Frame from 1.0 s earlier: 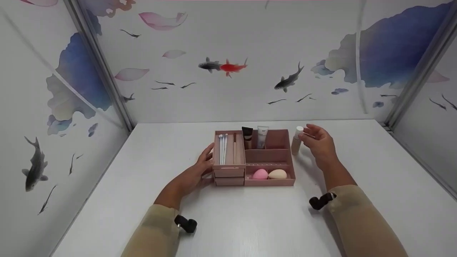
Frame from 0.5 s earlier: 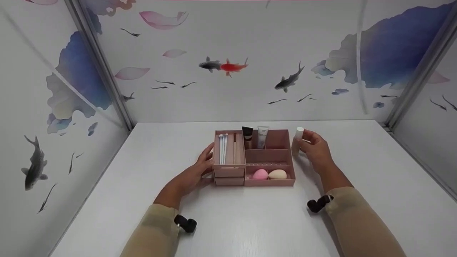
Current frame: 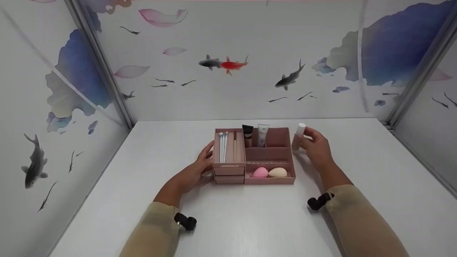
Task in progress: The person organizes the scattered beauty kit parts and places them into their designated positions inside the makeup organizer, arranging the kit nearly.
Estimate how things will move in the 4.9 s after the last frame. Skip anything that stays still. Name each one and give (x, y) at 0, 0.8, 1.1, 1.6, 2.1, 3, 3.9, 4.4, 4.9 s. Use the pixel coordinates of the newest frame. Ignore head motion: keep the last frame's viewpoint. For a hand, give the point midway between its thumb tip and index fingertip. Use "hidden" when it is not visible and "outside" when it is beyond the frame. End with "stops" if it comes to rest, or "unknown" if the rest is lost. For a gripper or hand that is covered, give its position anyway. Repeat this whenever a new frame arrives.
small beige bottle with white cap: (298, 137) (302, 123) (290, 126) (283, 133) (281, 135) (279, 140) stops
right hand: (301, 132) (306, 116) (294, 119) (287, 126) (285, 128) (283, 134) stops

